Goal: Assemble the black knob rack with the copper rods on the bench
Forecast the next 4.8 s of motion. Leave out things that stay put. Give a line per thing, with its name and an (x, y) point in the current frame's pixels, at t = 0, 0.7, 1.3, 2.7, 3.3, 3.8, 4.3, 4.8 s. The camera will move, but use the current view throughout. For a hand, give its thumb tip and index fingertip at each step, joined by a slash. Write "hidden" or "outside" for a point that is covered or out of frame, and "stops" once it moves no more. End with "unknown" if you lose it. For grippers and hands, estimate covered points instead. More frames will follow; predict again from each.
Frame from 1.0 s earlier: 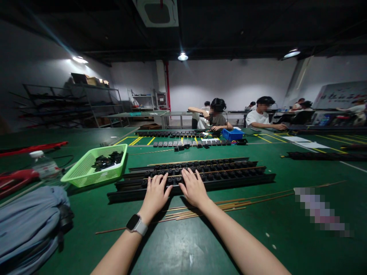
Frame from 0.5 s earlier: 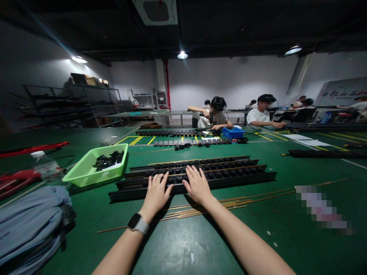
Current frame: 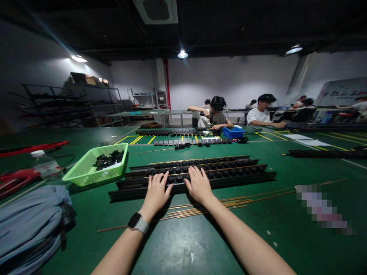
left hand: (171, 184)/(169, 172) (168, 181)/(163, 169) (159, 178)/(153, 170) (170, 183)/(168, 171) (170, 187)/(169, 174) stops
right hand: (186, 179)/(188, 168) (183, 181)/(182, 171) (183, 181)/(182, 171) (183, 181)/(182, 171) (169, 186)/(168, 172) (179, 185)/(178, 171) (184, 184)/(183, 171) (186, 183)/(185, 171)

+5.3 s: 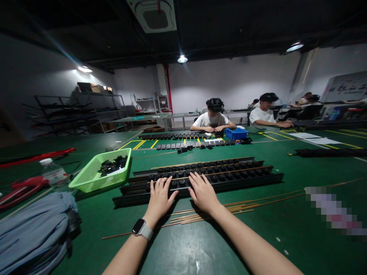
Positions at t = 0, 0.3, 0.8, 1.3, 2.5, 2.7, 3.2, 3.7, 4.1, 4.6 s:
left hand: (175, 190)/(172, 178) (175, 191)/(172, 177) (175, 191)/(172, 177) (175, 191)/(172, 177) (164, 185)/(158, 176) (166, 185)/(160, 176) (171, 187)/(167, 175) (173, 190)/(171, 177) stops
right hand: (190, 188)/(187, 177) (192, 188)/(188, 178) (193, 189)/(188, 178) (191, 190)/(187, 178) (187, 191)/(183, 178) (187, 191)/(183, 177) (187, 191)/(183, 177) (176, 190)/(175, 175) (174, 189)/(173, 177) (180, 188)/(178, 177)

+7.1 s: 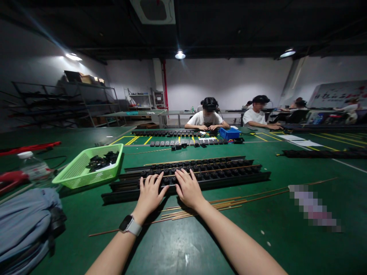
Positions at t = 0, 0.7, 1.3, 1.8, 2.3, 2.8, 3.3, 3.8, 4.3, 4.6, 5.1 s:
left hand: (166, 186)/(164, 173) (166, 186)/(164, 173) (166, 186)/(164, 173) (166, 186)/(164, 173) (166, 186)/(163, 173) (166, 186)/(163, 173) (160, 182)/(155, 171) (156, 180)/(151, 172) (160, 182)/(157, 172) (163, 183)/(161, 171) (168, 185)/(167, 173)
right hand: (176, 186)/(173, 173) (177, 186)/(174, 173) (177, 185)/(174, 172) (177, 185)/(176, 172) (181, 181)/(181, 171) (185, 178)/(184, 170) (184, 180)/(181, 173) stops

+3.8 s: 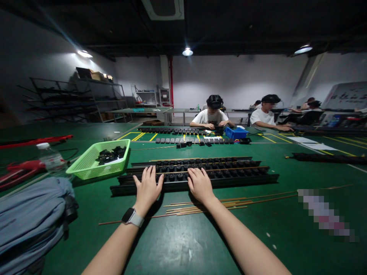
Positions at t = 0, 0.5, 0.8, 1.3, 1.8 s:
left hand: (162, 176)/(157, 168) (166, 178)/(163, 168) (169, 179)/(167, 168) (173, 181)/(173, 170) (173, 181)/(173, 171)
right hand: (189, 178)/(186, 170) (189, 178)/(186, 170) (189, 178)/(186, 170) (189, 178)/(186, 169) (179, 181)/(178, 168)

